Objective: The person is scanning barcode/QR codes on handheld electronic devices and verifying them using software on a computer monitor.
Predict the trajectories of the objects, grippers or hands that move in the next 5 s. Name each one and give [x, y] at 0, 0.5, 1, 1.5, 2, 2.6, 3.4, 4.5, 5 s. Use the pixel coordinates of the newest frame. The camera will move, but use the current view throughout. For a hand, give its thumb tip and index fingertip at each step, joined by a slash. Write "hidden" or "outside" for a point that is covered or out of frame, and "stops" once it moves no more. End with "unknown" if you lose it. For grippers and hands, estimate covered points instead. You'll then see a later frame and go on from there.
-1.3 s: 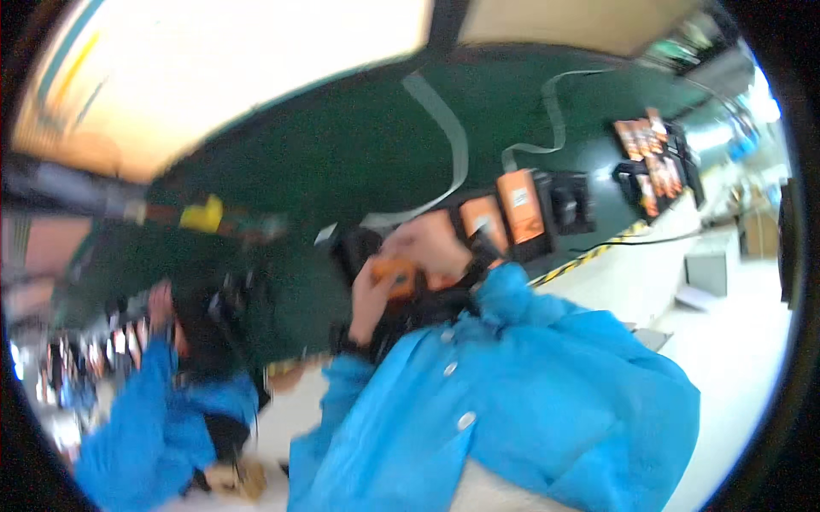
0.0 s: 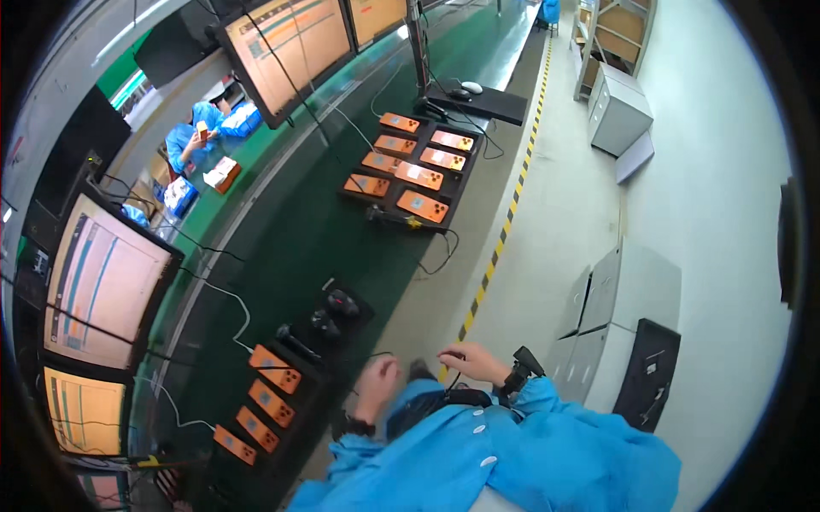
black barcode scanner: [432, 110] [432, 110] [432, 110] [432, 110] [432, 110] [428, 111] [463, 127] [445, 123] [441, 119]
white USB cable: [382, 90] [382, 90] [382, 90] [382, 90] [434, 84] [436, 86] [455, 88] [444, 96] [441, 83]
left hand: [393, 366]/[395, 363] [449, 237]/[450, 239] [419, 211]/[417, 215] [465, 233]/[466, 235] [458, 221]/[458, 224] [455, 198]/[455, 200] [448, 143]/[417, 141] [453, 158]/[437, 152] [449, 146]/[436, 145]
right hand: [443, 361]/[438, 357] [505, 213]/[502, 213] [411, 175]/[412, 177] [383, 129]/[383, 119] [390, 121]/[396, 123] [417, 124]/[419, 114] [477, 135]/[473, 126] [450, 134]/[451, 127] [449, 128]/[452, 122]

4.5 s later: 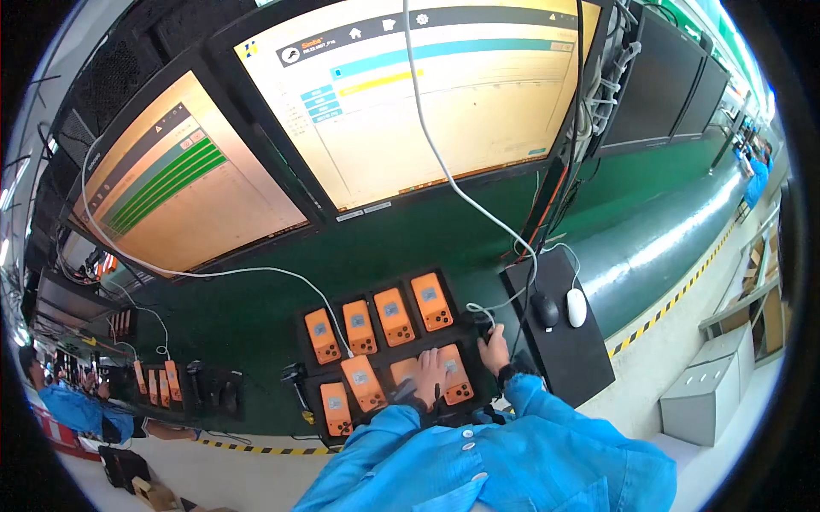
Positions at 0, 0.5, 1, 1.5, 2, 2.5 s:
orange phone: [454, 375] [454, 375] [461, 374] [462, 379] [457, 368] [455, 354]
white USB cable: [518, 294] [534, 271] [515, 319] [522, 313] [525, 298] [516, 289]
left hand: [450, 371]/[441, 349] [454, 360]/[441, 347] [457, 369]/[452, 357] [457, 371]/[449, 357] [398, 370]/[395, 366] [316, 388]/[295, 389]
right hand: [480, 340]/[493, 333] [487, 332]/[499, 328] [453, 351]/[451, 346] [457, 356]/[455, 354] [456, 346]/[453, 334] [346, 359]/[360, 352]

